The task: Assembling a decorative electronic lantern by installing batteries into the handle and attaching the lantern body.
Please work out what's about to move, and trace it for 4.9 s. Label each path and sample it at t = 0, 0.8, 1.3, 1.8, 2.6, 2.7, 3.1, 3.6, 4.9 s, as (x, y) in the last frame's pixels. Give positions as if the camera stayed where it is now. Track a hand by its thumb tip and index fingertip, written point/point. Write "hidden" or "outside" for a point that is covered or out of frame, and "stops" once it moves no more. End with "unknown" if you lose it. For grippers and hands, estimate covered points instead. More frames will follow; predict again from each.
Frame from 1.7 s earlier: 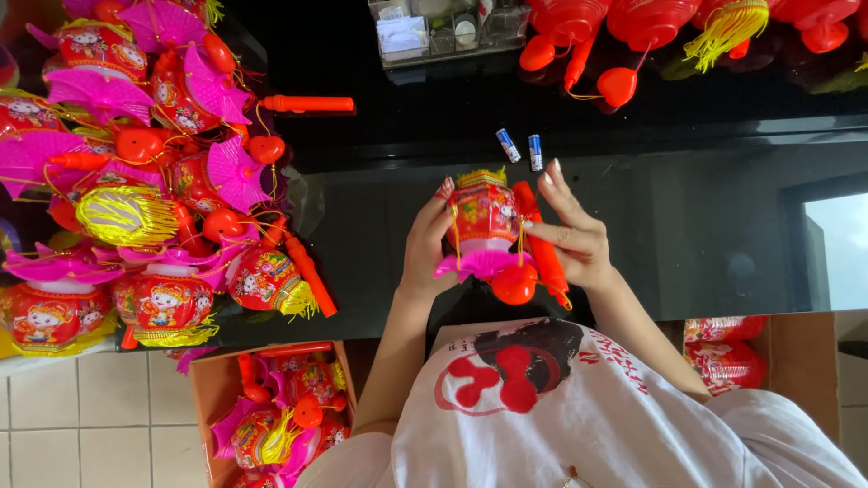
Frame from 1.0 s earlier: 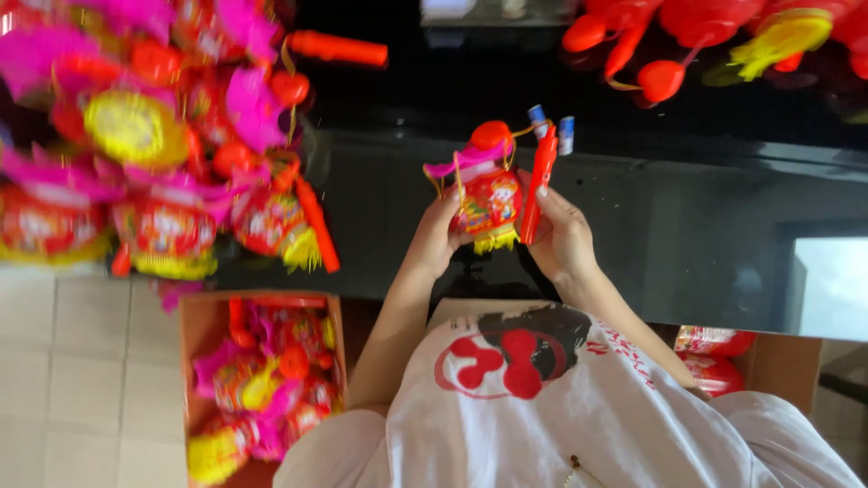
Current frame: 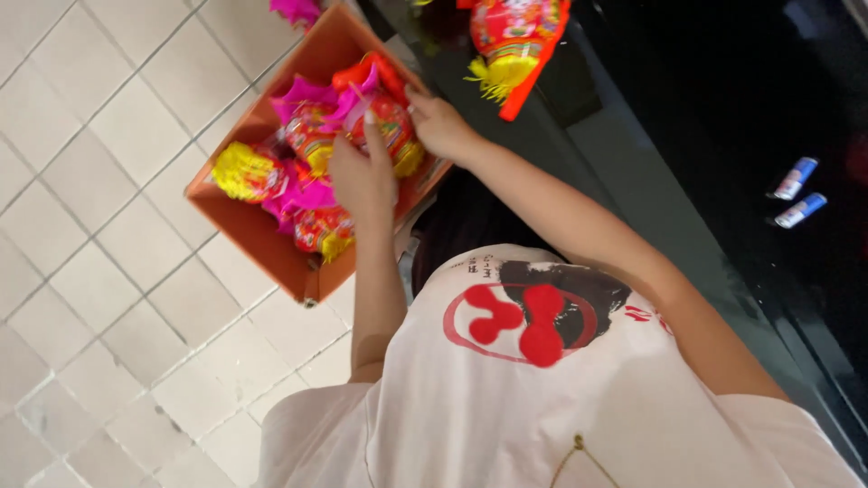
red toy lantern with pink roof: (380, 125) (357, 227) stops
red toy lantern with pink roof: hidden hidden hidden hidden (631, 101) (643, 109) (655, 88) (676, 140) (715, 146)
red plastic handle tube: hidden hidden hidden hidden (727, 211) (703, 224) (720, 237) (764, 241) (714, 240)
left hand: (369, 118)/(362, 146) (539, 35)/outside unknown
right hand: (408, 109)/(400, 86) (550, 26)/(549, 15) (556, 48)/(562, 24) (570, 42)/(598, 10) (734, 165)/(753, 150) (692, 178)/(712, 146) (696, 195)/(709, 196) (745, 186)/(768, 158) (752, 181)/(740, 181)

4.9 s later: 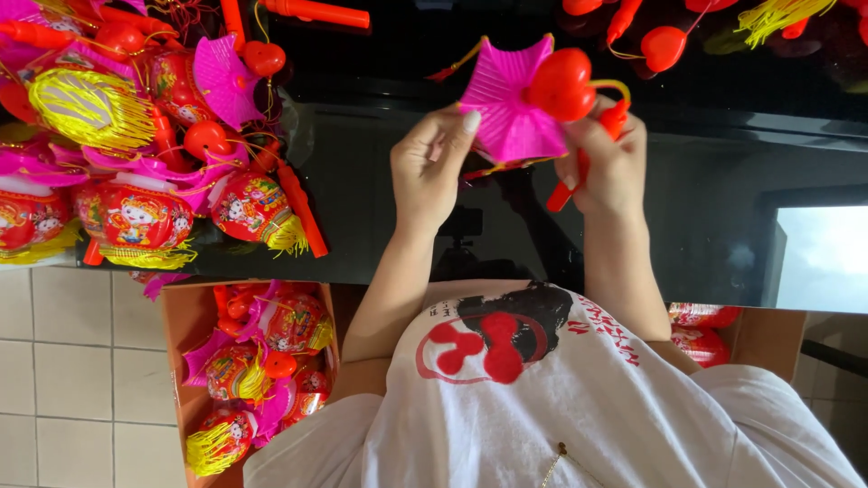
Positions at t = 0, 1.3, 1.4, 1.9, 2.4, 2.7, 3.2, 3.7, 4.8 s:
red toy lantern with pink roof: (515, 108) (532, 179) (538, 175) (530, 158) (545, 143) (563, 144) (563, 181) (539, 220) (518, 110)
red plastic handle tube: (570, 183) (550, 226) (548, 223) (549, 209) (567, 195) hidden hidden hidden (593, 169)
left hand: (476, 124)/(479, 133) (548, 163)/(521, 127) (555, 162)/(523, 144) (522, 158)/(510, 154) (474, 166)/(465, 172) (497, 220)/(496, 207) (517, 185)/(523, 166) (533, 179)/(555, 156) (524, 164)/(481, 52)
right hand: (567, 118)/(559, 123) (587, 128)/(586, 123) (585, 128)/(585, 123) (582, 132)/(581, 129) (606, 126)/(598, 127) (639, 134)/(640, 130) (628, 169)/(621, 163) (591, 193)/(589, 195) (604, 101)/(595, 106)

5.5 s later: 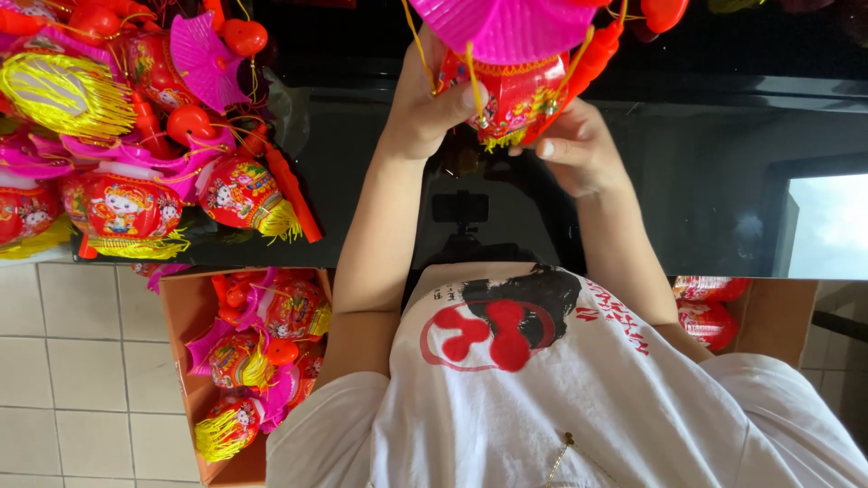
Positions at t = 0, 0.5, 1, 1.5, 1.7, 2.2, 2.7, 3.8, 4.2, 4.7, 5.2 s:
red toy lantern with pink roof: (505, 75) (502, 77) (480, 74) (464, 82) (464, 82) (538, 53) (576, 43) (582, 50) (566, 60) (558, 61) (524, 76)
red plastic handle tube: (559, 102) (566, 78) (550, 76) (535, 116) (538, 113) hidden hidden hidden hidden hidden hidden
left hand: (480, 93)/(495, 17) (458, 96)/(473, 40) (421, 83)/(462, 30) (394, 72)/(474, 23) (395, 71)/(473, 25) (519, 58)/(510, 9) (478, 79)/(486, 73) (513, 130)/(511, 138) (513, 138)/(501, 105) (500, 148)/(491, 114) (524, 166)/(460, 67)
right hand: (537, 146)/(519, 111) (544, 129)/(549, 112) (522, 157)/(521, 161) (546, 153)/(554, 129) (510, 177)/(513, 130) (532, 108)/(584, 10) (595, 76)/outside (594, 90)/(627, 1) (578, 109)/(608, 8) (553, 114)/(596, 19) (493, 139)/(578, 48)

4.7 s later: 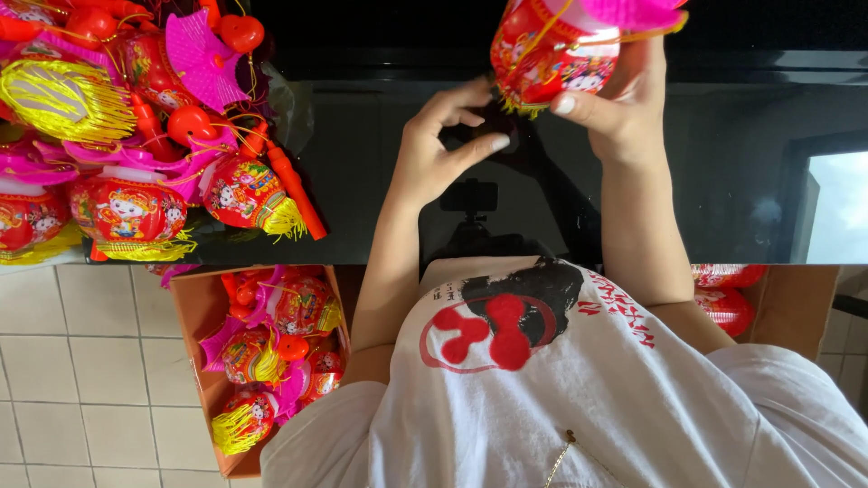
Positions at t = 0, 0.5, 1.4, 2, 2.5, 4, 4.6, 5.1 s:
red toy lantern with pink roof: (559, 47) (515, 63) (492, 61) (483, 74) (477, 72) (423, 127) (385, 89) (385, 89)
red plastic handle tube: hidden hidden hidden (435, 188) (477, 174) (536, 91) (544, 107) (536, 121)
left hand: (501, 140)/(491, 105) (525, 159)/(455, 58) (493, 113)/(453, 30) (449, 139)/(460, 75) (471, 143)/(450, 74) (422, 156)/(377, 110) (545, 84)/(553, 65) (510, 91)/(521, 62)
right hand: (555, 103)/(599, 0) (492, 132)/(579, 34) (509, 126)/(506, 100) (531, 160)/(576, 92) (524, 153)/(525, 147) (526, 100)/(533, 91) (544, 121)/(545, 99) (543, 133)/(537, 136)

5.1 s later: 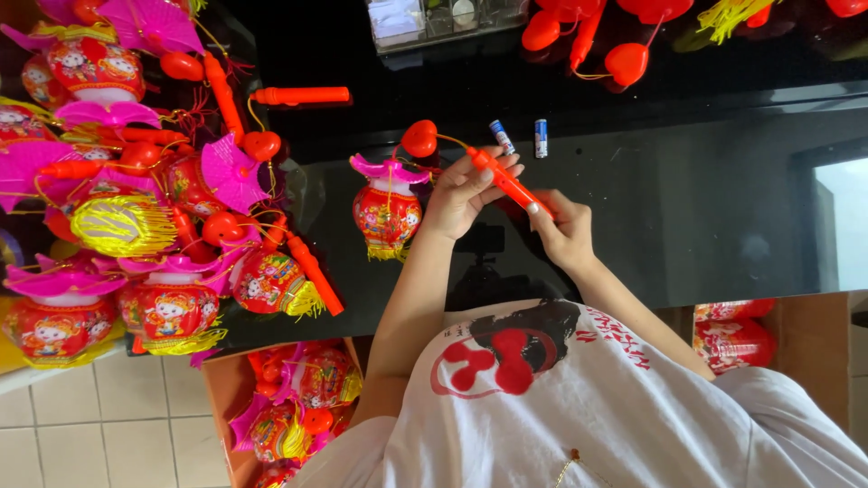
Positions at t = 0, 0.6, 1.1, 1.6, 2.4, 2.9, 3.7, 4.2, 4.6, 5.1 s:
red plastic handle tube: (521, 194) (523, 186) (521, 185) (518, 189) (524, 186) (520, 189) (463, 170) (468, 180) (483, 197) (484, 196)
blue and white battery: (502, 137) (502, 137) (502, 137) (502, 137) (502, 137) (502, 137) (502, 137) (489, 141) (517, 158) hidden
left hand: (494, 172)/(501, 147) (487, 168)/(492, 144) (484, 166)/(486, 143) (485, 168)/(488, 146) (485, 164)/(487, 144) (485, 166)/(489, 146) (463, 159)/(450, 158) (458, 156)/(458, 157) (485, 179)/(480, 184) (489, 180)/(480, 189)
right hand: (529, 203)/(524, 205) (549, 189)/(537, 204) (551, 187)/(536, 207) (545, 199)/(530, 185) (532, 200)/(534, 181) (533, 199)/(529, 182) (520, 175)/(522, 151) (493, 151)/(487, 124) (514, 158)/(502, 136) (528, 138)/(533, 106)

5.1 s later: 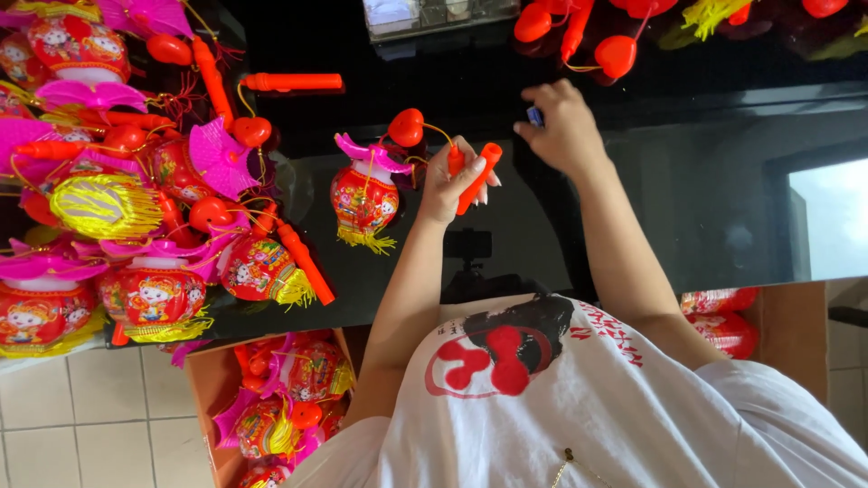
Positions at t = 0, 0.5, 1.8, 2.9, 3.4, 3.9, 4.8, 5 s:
red plastic handle tube: (477, 178) (480, 170) (486, 160) (504, 164) stops
blue and white battery: (536, 117) (519, 118) (463, 132) hidden hidden hidden hidden hidden
left hand: (483, 161)/(474, 171) (487, 176)/(468, 166) (448, 124)/(454, 113) (469, 132)/(465, 113) (474, 141)/(468, 118) (478, 144)/(472, 124) (479, 143)/(474, 120) (482, 144)/(478, 119)
right hand: (520, 123)/(525, 93) (527, 112)/(527, 89) (490, 175)/(490, 141) (493, 165)/(498, 146) (492, 170)/(496, 149) (487, 176)/(501, 156) (498, 163)/(494, 160) (496, 166)/(500, 152)

